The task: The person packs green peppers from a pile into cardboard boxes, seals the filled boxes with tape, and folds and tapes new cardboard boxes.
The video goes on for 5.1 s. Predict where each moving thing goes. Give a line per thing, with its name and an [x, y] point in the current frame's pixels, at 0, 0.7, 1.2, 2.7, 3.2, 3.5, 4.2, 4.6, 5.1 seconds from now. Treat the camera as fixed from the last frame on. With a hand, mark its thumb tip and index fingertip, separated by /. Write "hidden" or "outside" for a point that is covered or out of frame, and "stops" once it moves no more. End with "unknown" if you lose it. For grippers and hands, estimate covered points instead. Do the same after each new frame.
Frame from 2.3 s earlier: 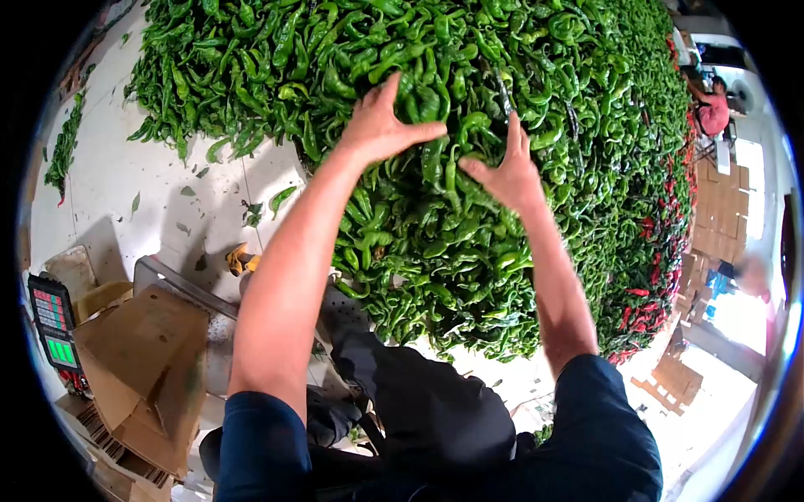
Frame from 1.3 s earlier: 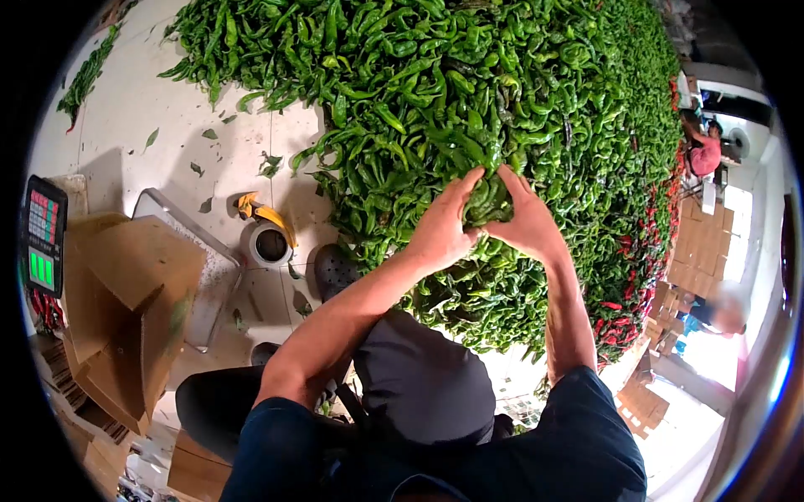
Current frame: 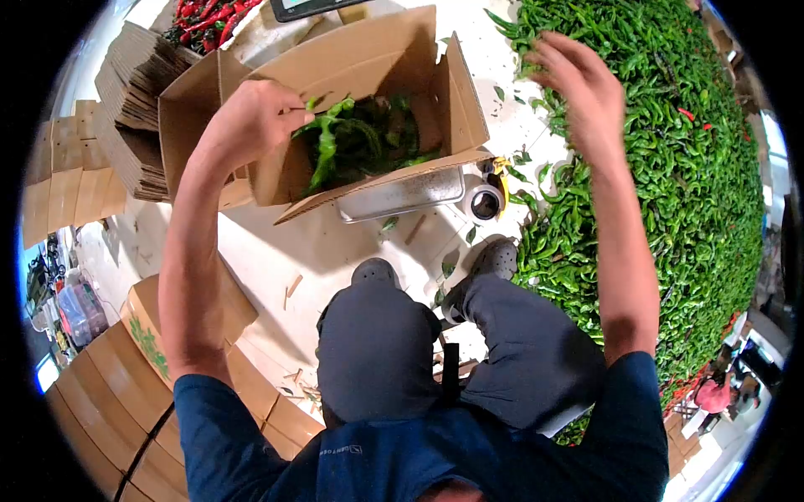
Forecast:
bunch of green peppers: hidden hidden [599, 298] [673, 300] [438, 137] [370, 91] hidden hidden hidden
left hand: [308, 115]/[289, 116] [588, 298]/[589, 253] [598, 311]/[583, 276] [662, 320]/[680, 281] [458, 199]/[454, 84] [321, 144]/[311, 117] [177, 155]/[186, 140] [351, 246]/[344, 228] [396, 271]/[404, 260]
right hand: [545, 54]/[542, 39] [594, 301]/[623, 293] [592, 307]/[617, 311] [648, 323]/[692, 324] [453, 182]/[512, 41] [405, 85]/[438, 50] [460, 83]/[461, 42] [522, 93]/[521, 56] [489, 270]/[490, 261]

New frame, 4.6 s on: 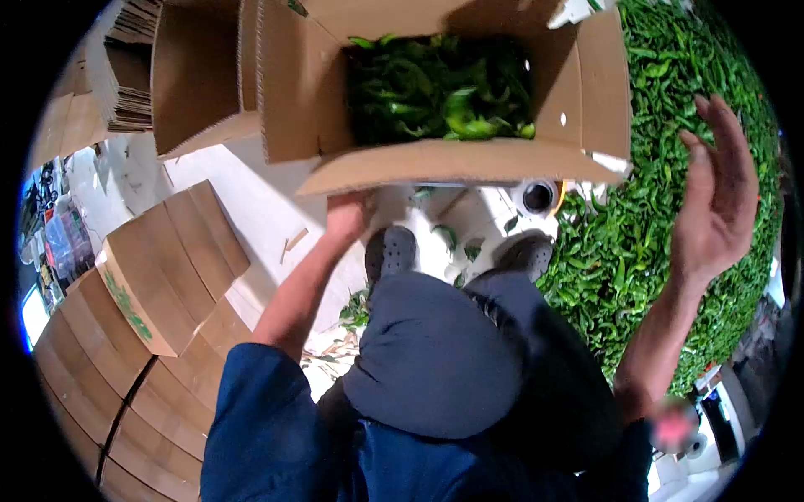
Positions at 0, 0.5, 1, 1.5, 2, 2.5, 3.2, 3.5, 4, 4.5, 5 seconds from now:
single green pepper: hidden hidden [562, 266] [627, 219] hidden hidden hidden hidden hidden hidden hidden
bunch of green peppers: hidden hidden hidden hidden [671, 274] [669, 274] [712, 361] hidden [489, 88] hidden hidden
left hand: [373, 207]/[369, 184] [424, 250]/[436, 239] [560, 279]/[553, 269] [636, 238]/[629, 218] [671, 273]/[678, 239] [660, 289]/[670, 252] [688, 377]/[725, 359] unknown
right hand: [702, 145]/[721, 109] [523, 269]/[526, 259] [602, 322]/[622, 328] [636, 276]/[662, 286] [660, 278]/[675, 291] [651, 285]/[668, 287] [690, 358]/[720, 367] unknown

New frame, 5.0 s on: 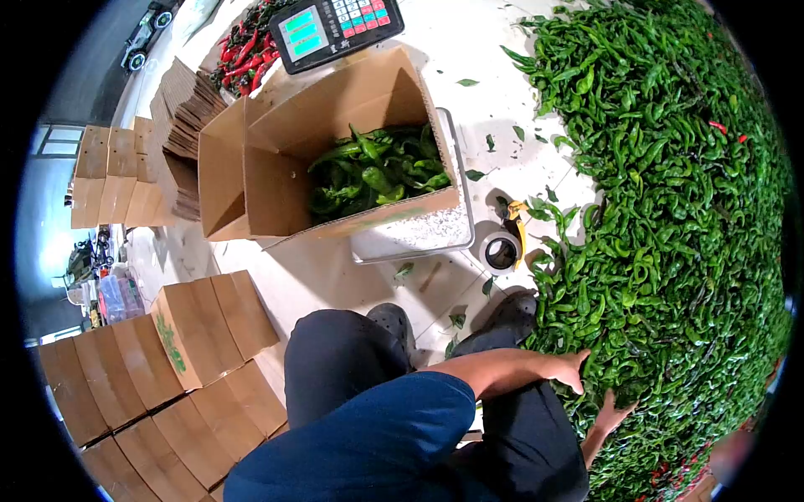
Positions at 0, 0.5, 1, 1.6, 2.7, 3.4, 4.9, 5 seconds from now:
bunch of green peppers: [605, 376] [616, 389] [720, 314] [322, 173] hidden hidden hidden hidden
long green pepper: hidden hidden hidden hidden hidden [614, 354] [353, 153] [349, 177]
left hand: [579, 394]/[590, 350] [590, 410]/[611, 382] [664, 335]/[691, 301] [269, 164]/[287, 127] [401, 311]/[423, 292] [468, 302]/[471, 295] [417, 276]/[426, 276] [437, 280]/[447, 277]
right hand: [611, 390]/[638, 397] [601, 399]/[625, 381] [703, 310]/[756, 262] [380, 139]/[380, 113] [600, 332]/[643, 318] [607, 367]/[630, 346] [346, 106]/[341, 67] [468, 100]/[467, 60]

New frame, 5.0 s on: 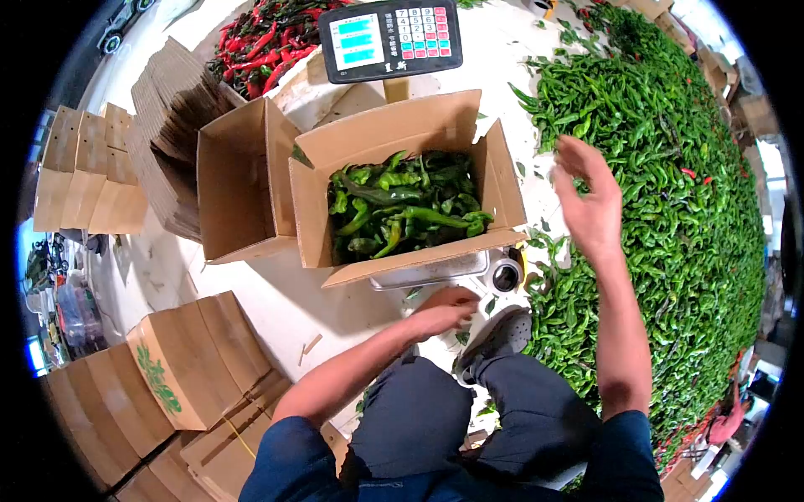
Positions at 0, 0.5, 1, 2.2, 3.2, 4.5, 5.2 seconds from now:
bunch of green peppers: hidden hidden [588, 297] [548, 160] hidden hidden hidden
small handful of green peppers: hidden hidden hidden hidden hidden [650, 314] [435, 160]
left hand: [478, 307]/[478, 302] [558, 324]/[554, 309] [579, 315]/[578, 274] [523, 212]/[565, 126] [392, 326]/[392, 308] [356, 383]/[354, 366] [381, 410]/[393, 392]
right hand: [558, 171]/[564, 139] [607, 334]/[640, 316] [591, 317]/[606, 292] [554, 195]/[550, 131] [576, 328]/[597, 305] [645, 320]/[641, 319] [476, 155]/[464, 150]

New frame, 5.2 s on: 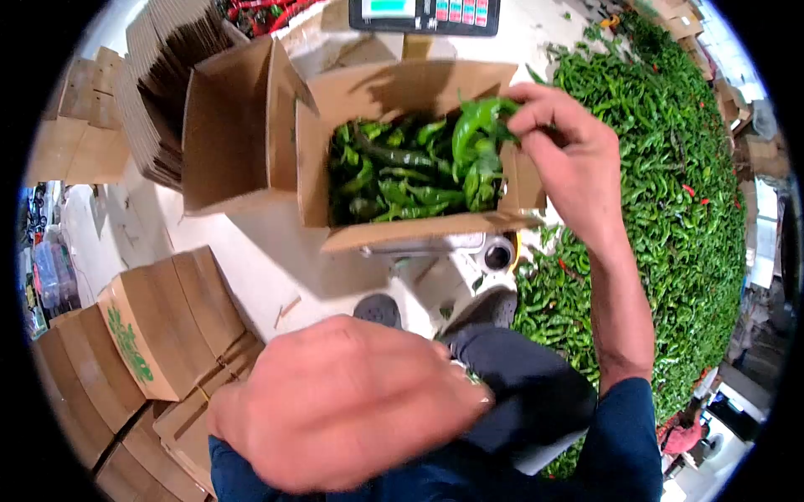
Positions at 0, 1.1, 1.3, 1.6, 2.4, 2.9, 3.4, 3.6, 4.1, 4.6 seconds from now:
open cardboard box with green peppers: [417, 161] [417, 161] [417, 161] [417, 161] [415, 159] [377, 235] [240, 305] [223, 294] [232, 289] [232, 289]
small handful of green peppers: [484, 128] [613, 191] [613, 188] [518, 146] hidden hidden hidden hidden hidden hidden
left hand: [436, 420]/[450, 399] outside/[550, 489] [487, 419]/[486, 417] [382, 322]/[373, 311] [334, 244]/[327, 223] [331, 343]/[323, 341] [238, 402]/[231, 406] [243, 384]/[232, 378] [228, 481]/[200, 486] [227, 482]/[213, 481]
right hand: [528, 133]/[518, 125] [629, 206]/[632, 193] [636, 206]/[639, 193] [554, 154]/[548, 144] [585, 274]/[607, 233] [489, 269]/[494, 267] [314, 337]/[319, 330] [276, 303]/[269, 294] [487, 309]/[484, 297] [493, 286]/[485, 269]

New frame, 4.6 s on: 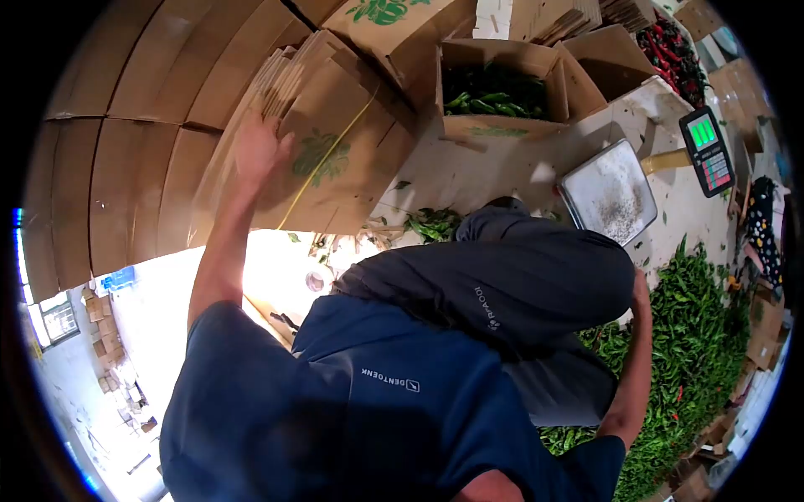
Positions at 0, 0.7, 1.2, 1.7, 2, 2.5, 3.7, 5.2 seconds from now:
bundle of flattened cardboard boxes: [314, 144] [305, 148] [308, 142] [334, 159] [329, 159] [313, 167] stops
yellow plastic strap: [329, 156] [334, 153] [334, 157] [385, 159] [374, 154] [330, 170] [146, 114] hidden
left hand: [284, 135]/[275, 117] [291, 233]/[292, 237] [242, 216]/[253, 208] [287, 241]/[286, 226] [260, 244]/[275, 234] [252, 252]/[283, 252] [74, 161]/[87, 181] [286, 230]/[261, 211]
right hand: [616, 273]/[617, 264] [623, 281]/[622, 278] [621, 286]/[621, 285] [617, 285]/[618, 286] [618, 282]/[620, 278] [625, 282]/[628, 277] [625, 288]/[627, 284] [620, 290]/[620, 286]

